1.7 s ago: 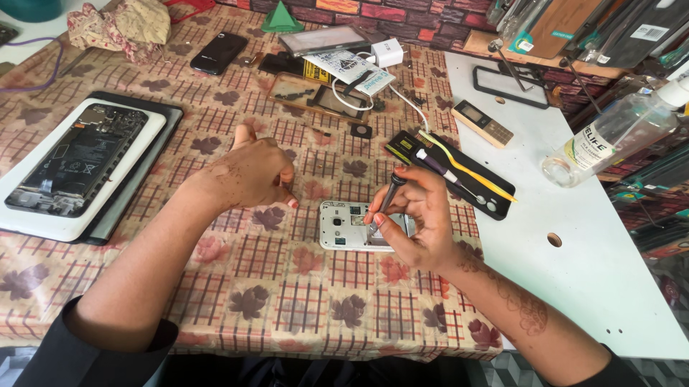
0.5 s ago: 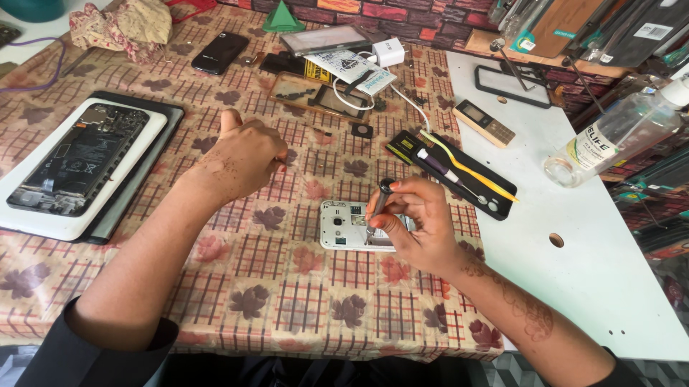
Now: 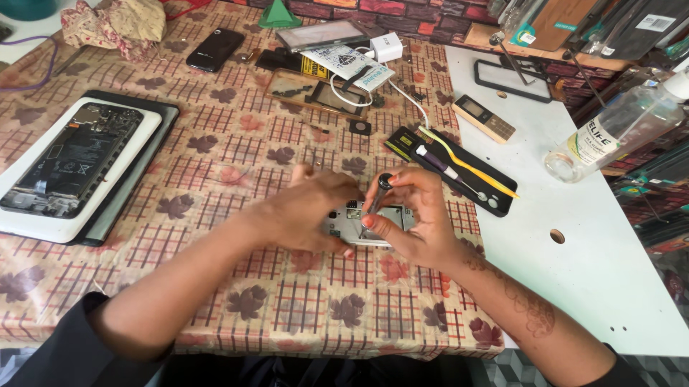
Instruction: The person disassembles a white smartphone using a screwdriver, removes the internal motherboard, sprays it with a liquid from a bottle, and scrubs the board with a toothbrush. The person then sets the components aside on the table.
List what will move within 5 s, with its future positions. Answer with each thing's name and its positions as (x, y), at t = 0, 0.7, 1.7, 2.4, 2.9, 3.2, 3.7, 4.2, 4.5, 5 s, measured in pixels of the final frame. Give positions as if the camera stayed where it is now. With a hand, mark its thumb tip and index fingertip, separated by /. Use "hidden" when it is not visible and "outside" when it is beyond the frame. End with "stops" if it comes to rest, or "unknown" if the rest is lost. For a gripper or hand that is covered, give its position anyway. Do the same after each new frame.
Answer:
left hand: (347, 261)/(363, 196) (340, 254)/(354, 202) (335, 253)/(353, 201) stops
right hand: (370, 222)/(395, 185) (371, 216)/(386, 171) (373, 218)/(385, 176) (372, 214)/(398, 171) (372, 212)/(397, 162) (374, 209)/(396, 157) (373, 213)/(405, 166) (370, 212)/(382, 180) (375, 217)/(405, 167) (365, 229)/(380, 185)

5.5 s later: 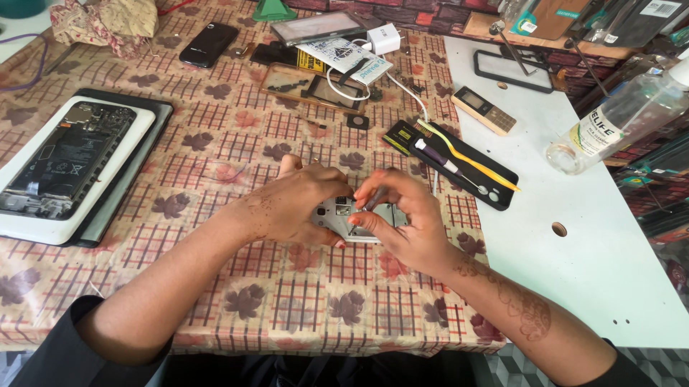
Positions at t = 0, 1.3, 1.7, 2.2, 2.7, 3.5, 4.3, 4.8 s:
silver precision screwdriver: (366, 205) (367, 199) (368, 198) (383, 186) (414, 150) (412, 152) stops
left hand: (332, 252)/(349, 198) (332, 250)/(350, 213) (331, 250)/(351, 211) (348, 240)/(346, 227) (242, 165)/(254, 173) (237, 178)/(254, 174) (238, 180)/(253, 179) (258, 175)/(269, 171)
right hand: (353, 221)/(363, 175) (363, 218)/(382, 173) (364, 216)/(384, 173) (373, 206)/(405, 154) (405, 163)/(427, 117) (404, 166)/(426, 116) (413, 167)/(424, 124) (419, 157)/(428, 120)

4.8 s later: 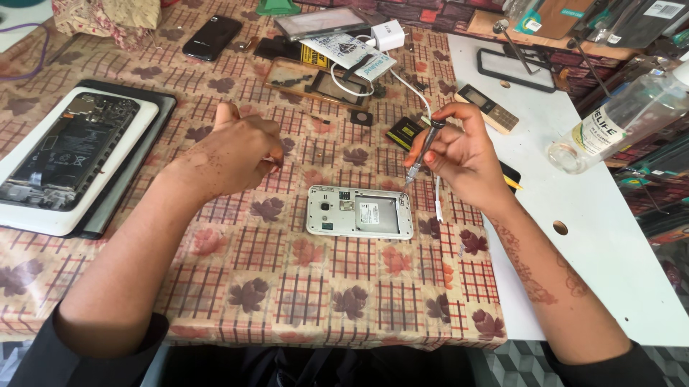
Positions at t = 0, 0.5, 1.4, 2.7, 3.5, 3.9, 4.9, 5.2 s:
left hand: (263, 169)/(274, 166) (260, 162)/(270, 163) (328, 246)/(345, 199) (323, 243)/(344, 197) (330, 232)/(342, 159) (330, 221)/(337, 167) (336, 202)/(334, 181) (335, 202)/(333, 180)

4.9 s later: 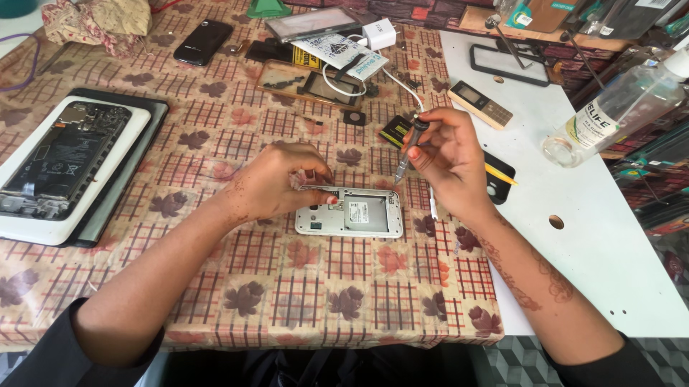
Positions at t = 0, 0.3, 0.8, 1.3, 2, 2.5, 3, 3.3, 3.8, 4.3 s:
silver precision screwdriver: (408, 154) (407, 154) (409, 152) (388, 167) (407, 169) (406, 182) (406, 187) (408, 195) (414, 202) (413, 208)
left hand: (327, 202)/(325, 182) (326, 202)/(324, 181) (324, 203)/(323, 181) (341, 223)/(346, 202) (258, 156)/(247, 164) (259, 170)/(253, 171) (260, 174)/(253, 174) (263, 176)/(256, 173) (262, 169)/(265, 166) (272, 168)/(275, 164)
right hand: (408, 152)/(424, 119) (407, 154)/(422, 120) (409, 151)/(426, 117) (401, 157)/(429, 124) (410, 161)/(424, 128) (409, 176)/(419, 141) (410, 183)/(418, 151) (418, 200)/(419, 171) (424, 202)/(434, 183) (426, 211)/(435, 199)

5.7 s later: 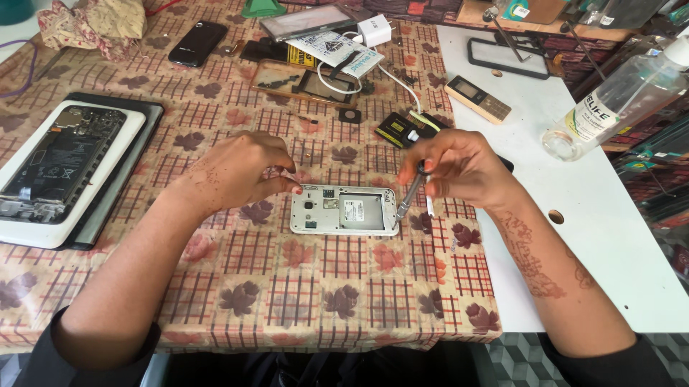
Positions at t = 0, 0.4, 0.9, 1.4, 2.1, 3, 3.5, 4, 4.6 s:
silver precision screwdriver: (411, 192) (411, 195) (405, 193) (406, 191) (403, 184) (406, 182) (406, 172) (378, 176) (436, 157)
left hand: (291, 189)/(291, 174) (290, 191)/(290, 174) (289, 193)/(286, 173) (289, 194)/(282, 174) (287, 197)/(283, 172) (287, 197)/(281, 171) (315, 198)/(315, 189) (334, 232)/(342, 218) (275, 162)/(283, 161)
right hand: (427, 192)/(432, 174) (425, 190)/(428, 174) (418, 194)/(416, 166) (415, 194)/(416, 169) (415, 171)/(416, 145) (417, 163)/(416, 138) (422, 156)/(424, 126) (402, 159)/(410, 134) (424, 137)/(420, 121)

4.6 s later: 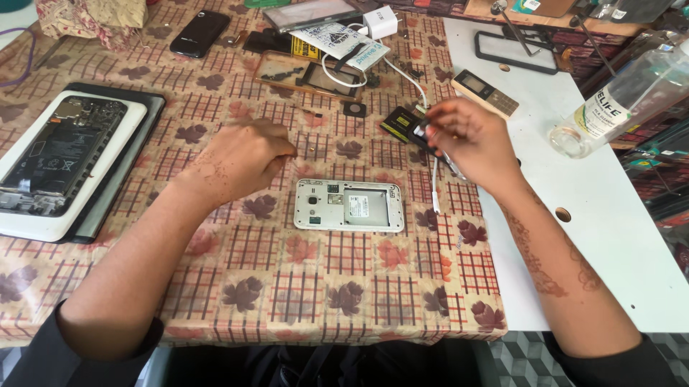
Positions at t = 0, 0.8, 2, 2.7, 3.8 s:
silver precision screwdriver: (441, 154) (427, 165) (423, 162) (419, 163) hidden
left hand: (278, 157)/(286, 155) (263, 167)/(275, 162) (260, 158)/(265, 152) (265, 169)/(265, 162) (254, 169)/(257, 166)
right hand: (429, 133)/(426, 116) (413, 169)/(408, 152) (404, 170)/(402, 150) (401, 173)/(395, 155) (381, 236)/(370, 170)

